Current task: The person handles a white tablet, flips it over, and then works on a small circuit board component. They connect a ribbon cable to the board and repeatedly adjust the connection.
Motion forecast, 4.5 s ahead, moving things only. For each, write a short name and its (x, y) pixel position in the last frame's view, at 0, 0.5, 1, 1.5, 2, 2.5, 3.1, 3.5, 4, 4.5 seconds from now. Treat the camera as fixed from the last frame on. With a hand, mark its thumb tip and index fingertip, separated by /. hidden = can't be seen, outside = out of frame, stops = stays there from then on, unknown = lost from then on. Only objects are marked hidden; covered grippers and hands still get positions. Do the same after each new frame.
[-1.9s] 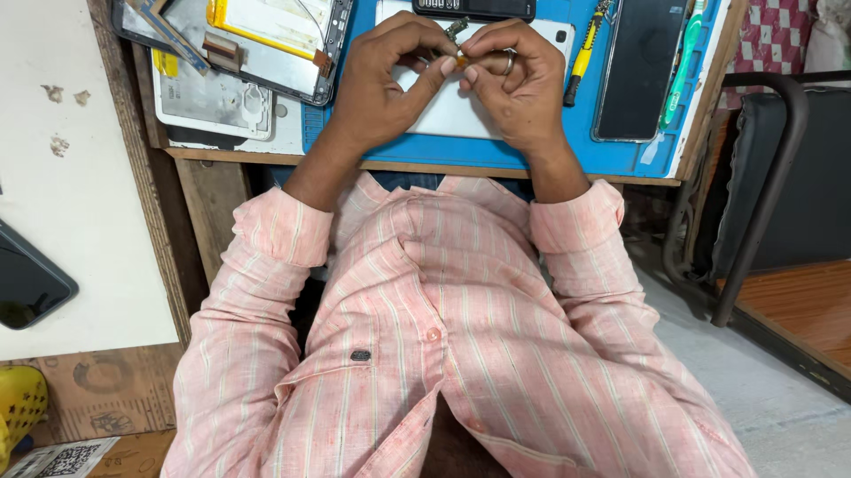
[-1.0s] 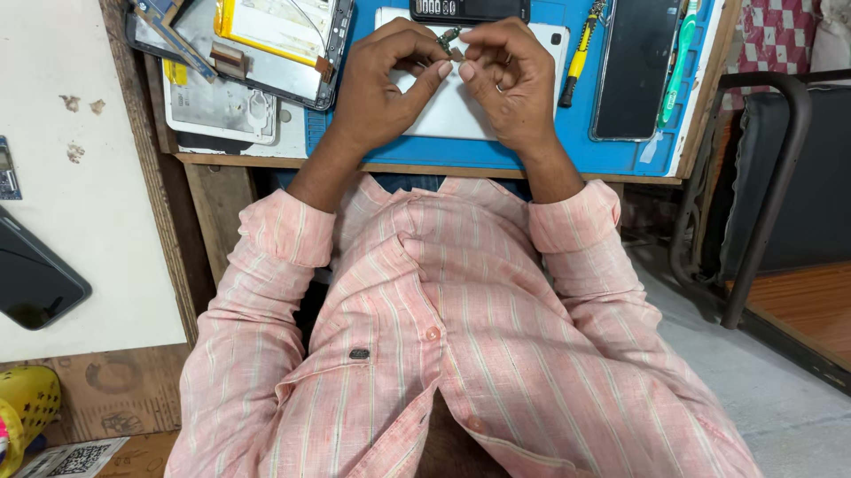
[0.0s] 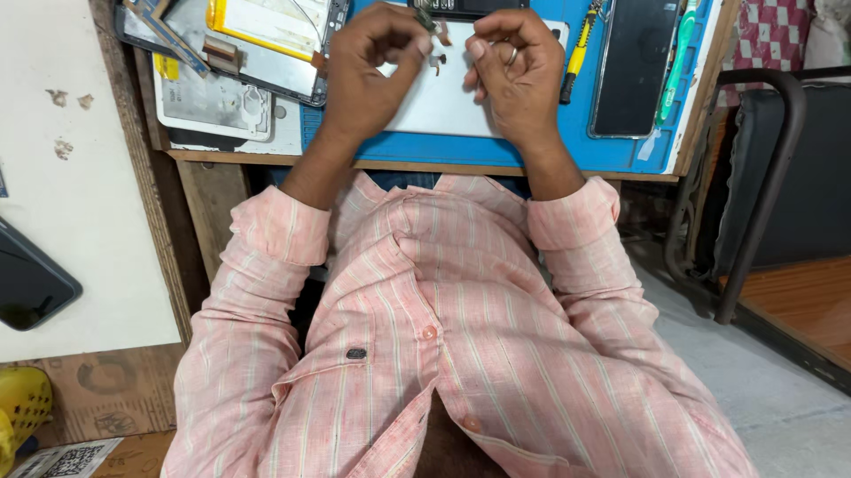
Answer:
small green circuit board: (424, 19) (424, 13) (429, 22) (444, 35) (446, 38) (447, 39) (445, 40) (438, 42) (441, 53) (444, 64)
small orange and black ribbon cable: (439, 62) (438, 63) (471, 46) (459, 51) (458, 54) (459, 54) (454, 57) (479, 48) (493, 45) (479, 49)
left hand: (426, 41)/(427, 37) (422, 35)/(422, 32) (429, 43)/(425, 41) (441, 59)/(436, 54) (443, 62)/(439, 57) (442, 61)/(437, 57) (443, 63)/(438, 59) (434, 60)/(429, 27) (443, 75)/(437, 35) (424, 80)/(443, 44)
right hand: (471, 46)/(479, 27) (441, 65)/(442, 47) (483, 49)/(480, 44) (473, 49)/(469, 44) (470, 48)/(467, 48) (470, 47)/(466, 46) (460, 62)/(463, 47) (492, 43)/(495, 43) (495, 48)/(500, 42) (485, 50)/(490, 43)

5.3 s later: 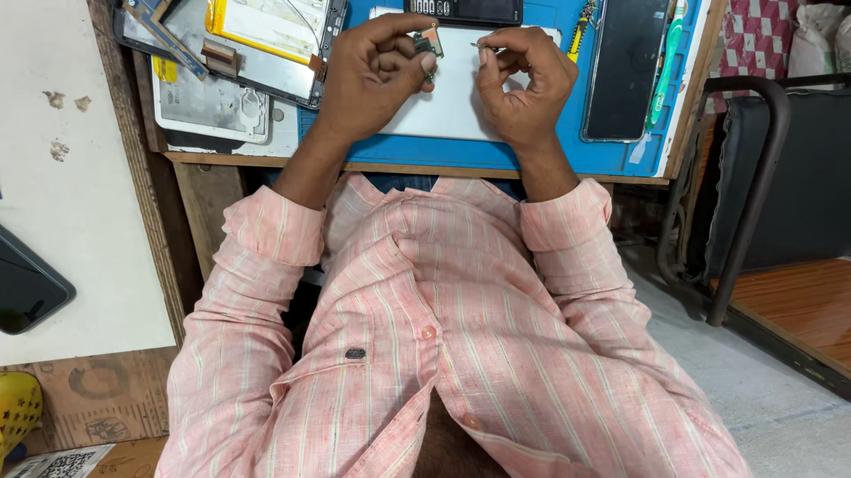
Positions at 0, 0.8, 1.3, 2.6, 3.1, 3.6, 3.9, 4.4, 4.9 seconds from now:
small green circuit board: (425, 46) (430, 63) (423, 56) (426, 54) (428, 52) (432, 51) (434, 53) (435, 60) (431, 69)
left hand: (430, 60)/(434, 23) (443, 90)/(437, 55) (436, 74)/(436, 25) (439, 76)/(438, 10) (427, 66)/(436, 15) (425, 55)/(425, 18) (427, 54)/(434, 17) (427, 56)/(435, 18) (426, 55)/(443, 45)
right hand: (484, 44)/(489, 43) (479, 45)/(482, 37) (464, 55)/(469, 45) (468, 52)/(475, 38) (471, 49)/(475, 37) (469, 48)/(477, 39) (469, 51)/(478, 41) (483, 45)/(492, 23) (483, 41)/(492, 15)

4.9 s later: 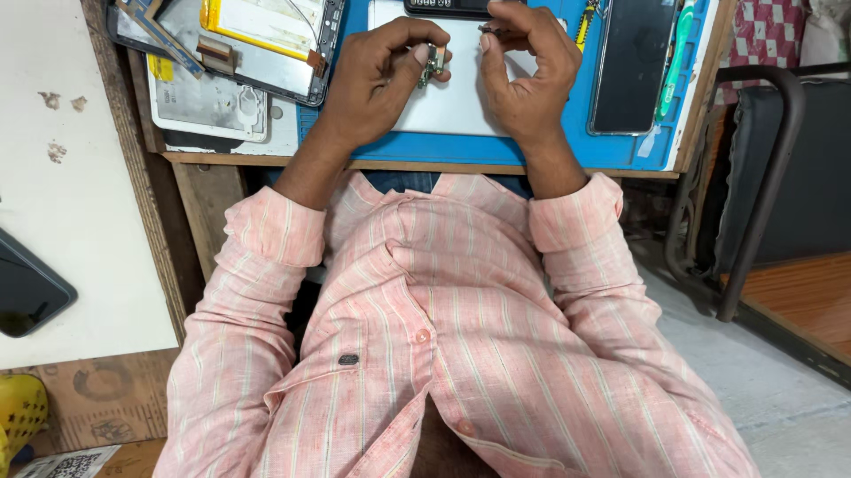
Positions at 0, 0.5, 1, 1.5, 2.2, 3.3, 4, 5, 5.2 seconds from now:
small green circuit board: (431, 64) (424, 54) (425, 59) (423, 48) (426, 49) (427, 26) (423, 27) (430, 35) (426, 40)
small orange and black ribbon cable: (487, 28) (481, 33) (462, 44) (472, 36) stops
left hand: (425, 49)/(443, 38) (425, 65)/(439, 38) (441, 78)/(443, 38) (429, 65)/(438, 22) (413, 54)/(422, 49) (432, 45)/outside (434, 55)/outside (443, 64)/outside (440, 66)/outside
right hand: (484, 34)/(493, 6) (482, 40)/(501, 10) (467, 52)/(481, 25) (477, 41)/(484, 23) (484, 38)/(493, 28) (477, 36)/(487, 22) (476, 37)/(488, 22) (478, 35)/(491, 19) (476, 40)/(491, 26)

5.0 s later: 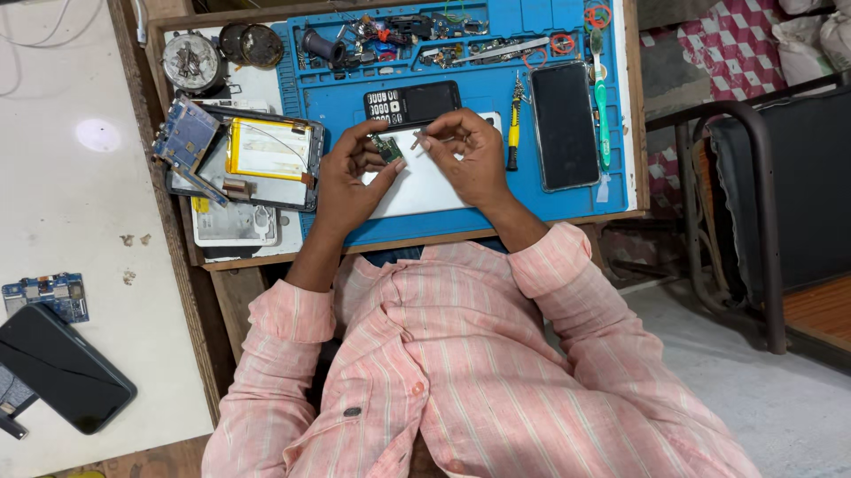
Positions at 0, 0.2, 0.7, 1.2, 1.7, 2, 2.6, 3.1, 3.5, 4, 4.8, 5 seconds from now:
small green circuit board: (388, 149) (388, 152) (390, 154) (394, 164) (399, 160) (396, 165) (396, 163) (394, 163) (395, 164) (393, 160) stops
small orange and black ribbon cable: (418, 139) (420, 140) (412, 148) (411, 151) (410, 146) (410, 150) (410, 151) (411, 151) (412, 149) (418, 143) (420, 154) (416, 159)
left hand: (403, 165)/(384, 123) (402, 167)/(383, 127) (403, 171)/(388, 130) (405, 180)/(397, 128) stops
right hand: (425, 141)/(431, 129) (427, 144)/(434, 133) (418, 148)/(425, 140) (417, 153)/(420, 142) (416, 148)/(417, 144) (414, 152)/(417, 139) (416, 153)/(416, 142) (420, 150)/(420, 139) (420, 147)/(422, 137) (427, 142)/(427, 132) (425, 147)/(424, 142) (423, 151)/(420, 146)

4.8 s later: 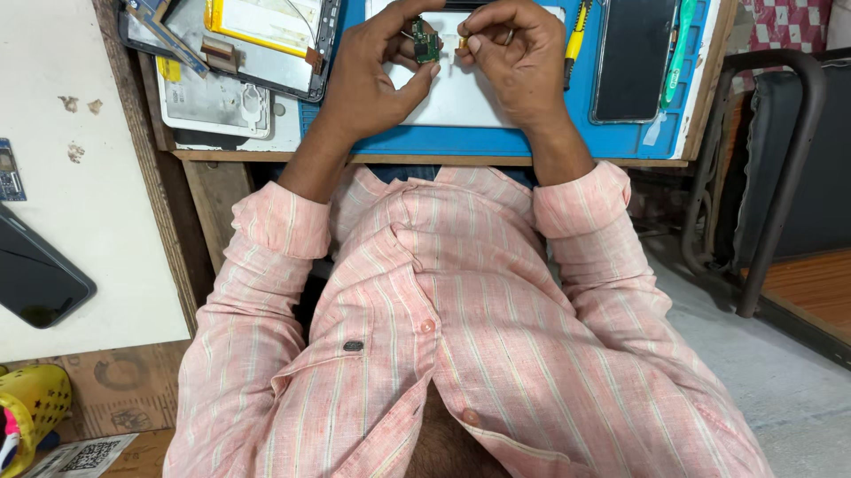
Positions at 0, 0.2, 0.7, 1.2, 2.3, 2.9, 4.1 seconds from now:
small green circuit board: (425, 46) (424, 46) (414, 45) hidden hidden (410, 28) (432, 34)
small orange and black ribbon cable: (463, 44) (457, 50) (455, 40) (463, 35) (463, 32) (463, 22) (455, 26)
left hand: (435, 68)/outside (441, 73)/(442, 3) (446, 49)/(440, 39) (445, 48)/(442, 39) (438, 48)/(440, 37) (430, 44)/outside (445, 62)/outside
right hand: (471, 36)/(472, 27) (467, 40)/(467, 32) (467, 39)/(470, 25) (478, 39)/(476, 22) (471, 55)/(471, 41) (472, 43)/(474, 40) (462, 46)/(464, 36)

